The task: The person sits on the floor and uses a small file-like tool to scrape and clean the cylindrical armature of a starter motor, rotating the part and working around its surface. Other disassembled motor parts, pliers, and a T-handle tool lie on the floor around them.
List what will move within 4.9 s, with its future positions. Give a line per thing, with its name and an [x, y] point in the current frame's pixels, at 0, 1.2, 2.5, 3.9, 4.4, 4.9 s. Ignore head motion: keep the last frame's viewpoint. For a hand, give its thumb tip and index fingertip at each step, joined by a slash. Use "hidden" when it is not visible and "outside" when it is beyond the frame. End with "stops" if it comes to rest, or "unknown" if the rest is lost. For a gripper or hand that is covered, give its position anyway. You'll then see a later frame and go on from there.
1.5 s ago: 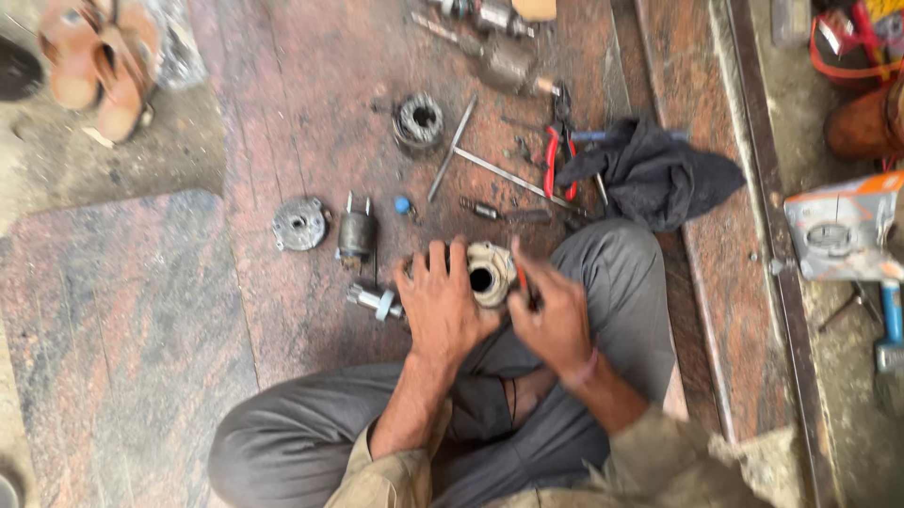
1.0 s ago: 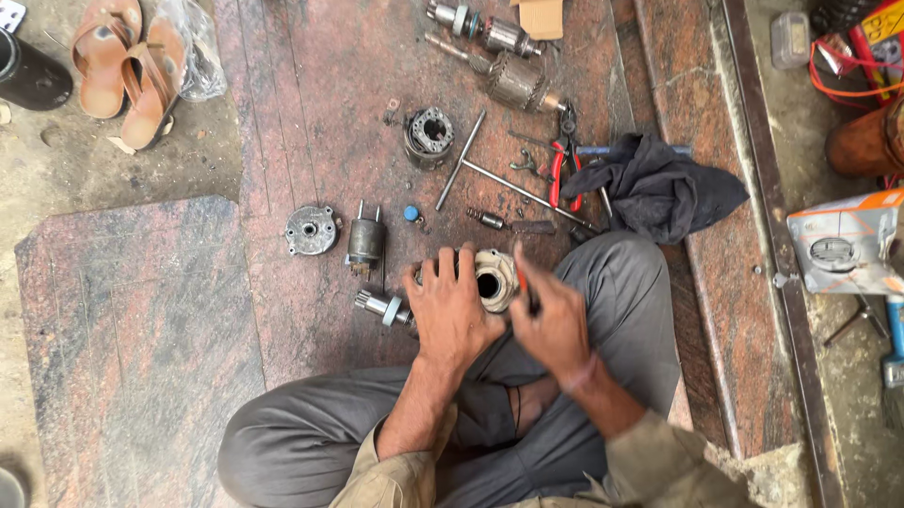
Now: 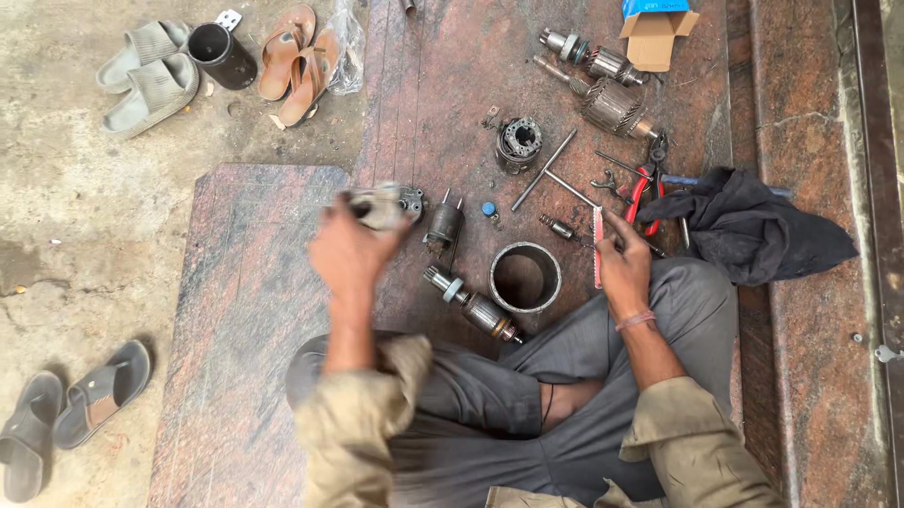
beige metal motor housing: [376, 209] [317, 242] stops
dark metal cylinder with two studs: [445, 224] [445, 224] [535, 270] [531, 281] stops
small red file-like scraper: [597, 246] [537, 239] [622, 234] [564, 288] [570, 288] [560, 291]
left hand: [406, 222]/[348, 197] [457, 232]/[415, 197] [554, 288]/[524, 241] [541, 296]/[511, 263] [542, 296]/[511, 267] [538, 300]/[514, 271]
right hand: [598, 237]/[603, 204] [532, 261]/[549, 225] [632, 246]/[623, 235] [558, 288]/[552, 268] [560, 285]/[557, 268] [555, 293]/[548, 275]

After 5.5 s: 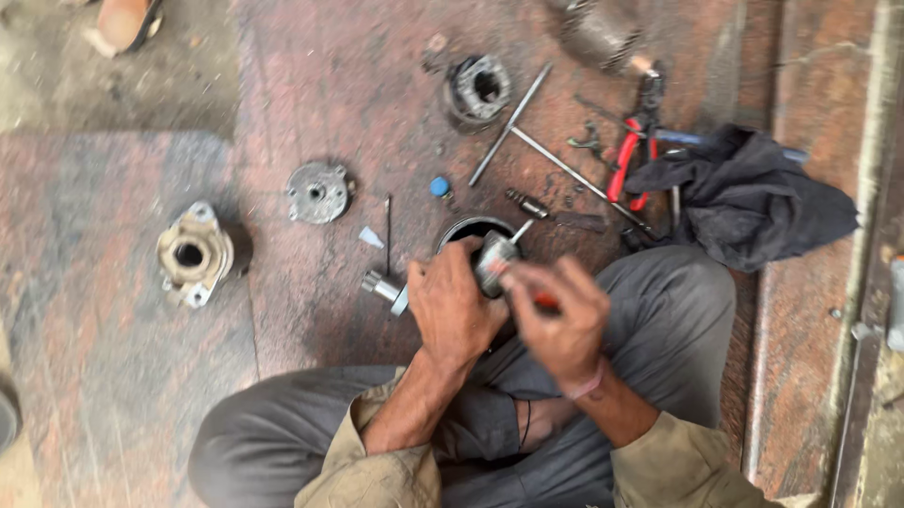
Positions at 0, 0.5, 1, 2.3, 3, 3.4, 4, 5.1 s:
dark metal cylinder with two studs: [496, 262] [501, 257] [508, 253] [510, 256] [502, 254] [504, 251] [502, 246] [501, 240]
small red file-like scraper: [528, 288] [521, 299] [530, 295] [555, 266] [544, 279] [521, 299] [543, 265] [532, 271]
left hand: [506, 278]/[479, 245] [501, 279]/[479, 247] [509, 282]/[490, 241] [504, 276]/[487, 240] [513, 276]/[480, 241] [509, 271]/[479, 238] [509, 267]/[476, 230] [506, 264]/[474, 226]
right hand: [516, 276]/[518, 262] [515, 280]/[517, 266] [525, 277]/[526, 262] [541, 262]/[544, 253] [538, 271]/[531, 261] [518, 290]/[515, 279] [535, 256]/[534, 247] [525, 255]/[523, 247]

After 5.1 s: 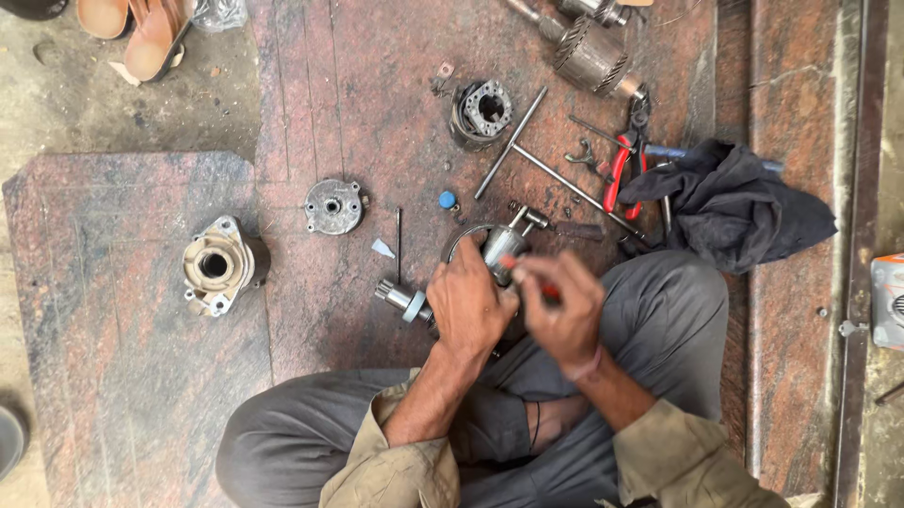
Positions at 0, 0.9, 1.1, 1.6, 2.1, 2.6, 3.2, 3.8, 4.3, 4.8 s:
small red file-like scraper: [534, 279] [543, 266] [534, 271] [540, 264] [539, 276] [536, 277] [528, 299] [554, 271] [548, 277] [516, 297]
right hand: [527, 265]/[525, 257] [524, 259]/[527, 252] [525, 267]/[521, 262] [530, 257]/[534, 257] [533, 261]/[533, 261] [532, 265]/[530, 261] [527, 280]/[524, 276] [542, 266]/[546, 262] [538, 267]/[537, 261] [514, 288]/[517, 278]

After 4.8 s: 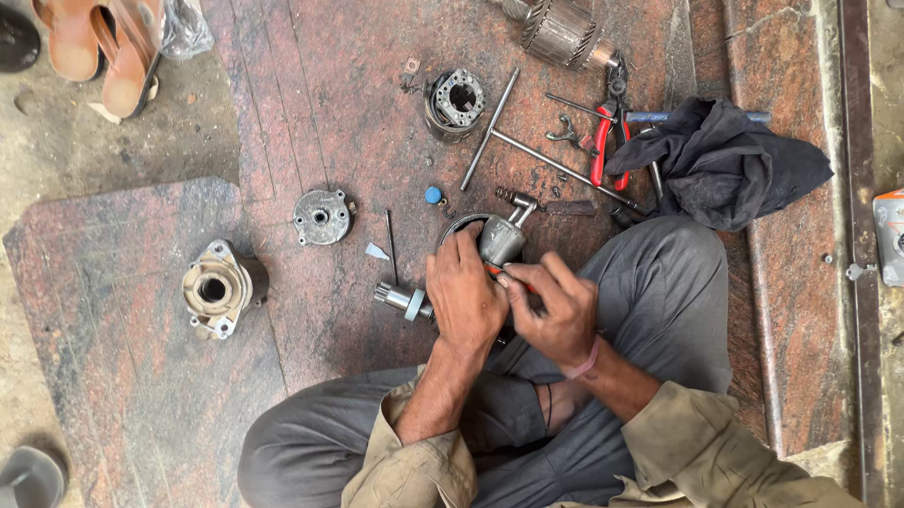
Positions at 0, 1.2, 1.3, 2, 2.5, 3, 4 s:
small red file-like scraper: [516, 282] [544, 269] [546, 267] [540, 272] [539, 267] [538, 269] [543, 259]
left hand: [497, 271]/[479, 223] [519, 267]/[484, 218] [519, 267]/[484, 218] [518, 263]/[483, 217] [516, 263]/[482, 219] [511, 269]/[484, 222] [509, 270]/[481, 221]
right hand: [513, 273]/[514, 263] [531, 261]/[538, 255] [535, 260]/[539, 253] [531, 263]/[535, 256] [534, 256]/[531, 258] [533, 256]/[535, 258] [535, 256]/[537, 252]

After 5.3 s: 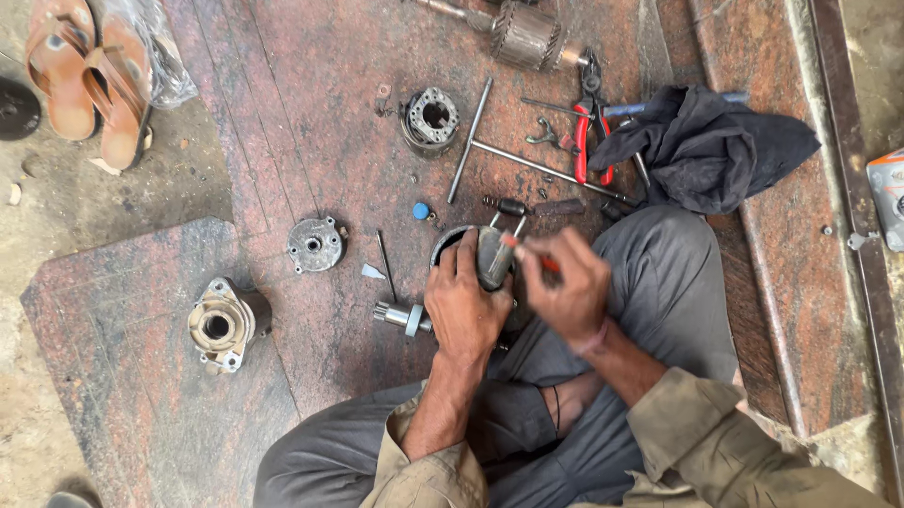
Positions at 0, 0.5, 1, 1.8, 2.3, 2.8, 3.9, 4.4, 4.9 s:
small red file-like scraper: [534, 255] [522, 271] [539, 260] [543, 262] [531, 269] [538, 257] [538, 264] [533, 255] [525, 259]
right hand: [525, 254]/[529, 253] [517, 261]/[513, 263] [530, 251]/[534, 248] [534, 255]/[540, 251] [523, 262]/[525, 260] [529, 255]/[535, 257] [531, 252]/[536, 250] [525, 252]/[529, 245] [519, 253]/[517, 251]

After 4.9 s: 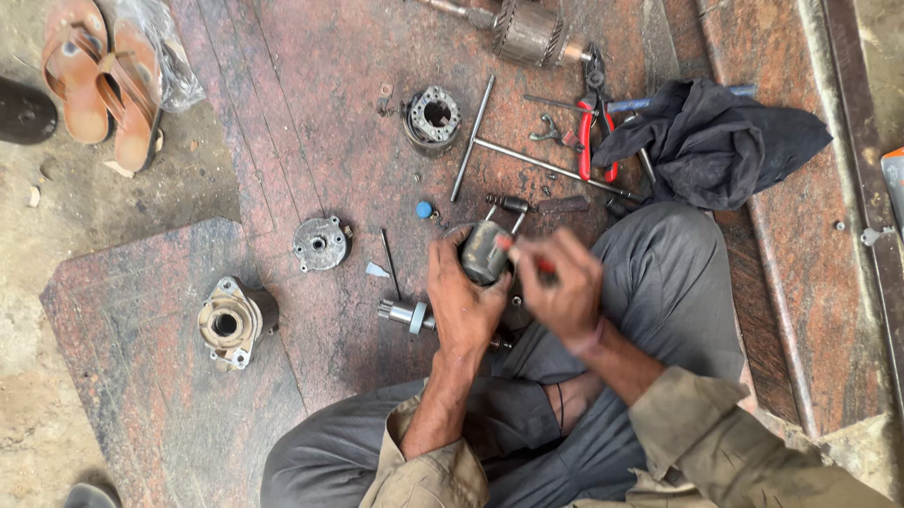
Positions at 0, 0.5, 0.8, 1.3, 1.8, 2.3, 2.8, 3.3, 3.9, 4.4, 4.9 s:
small red file-like scraper: [530, 257] [530, 260] [535, 250] [534, 248] [510, 282] [520, 274] [512, 278] [510, 276] [519, 270] stops
right hand: [523, 251]/[521, 248] [522, 254]/[523, 254] [523, 250]/[527, 247] [525, 251]/[528, 246] [509, 270]/[510, 260] [511, 267]/[516, 262] [511, 271]/[512, 263] [509, 269]/[513, 263] [513, 267]/[518, 263] stops

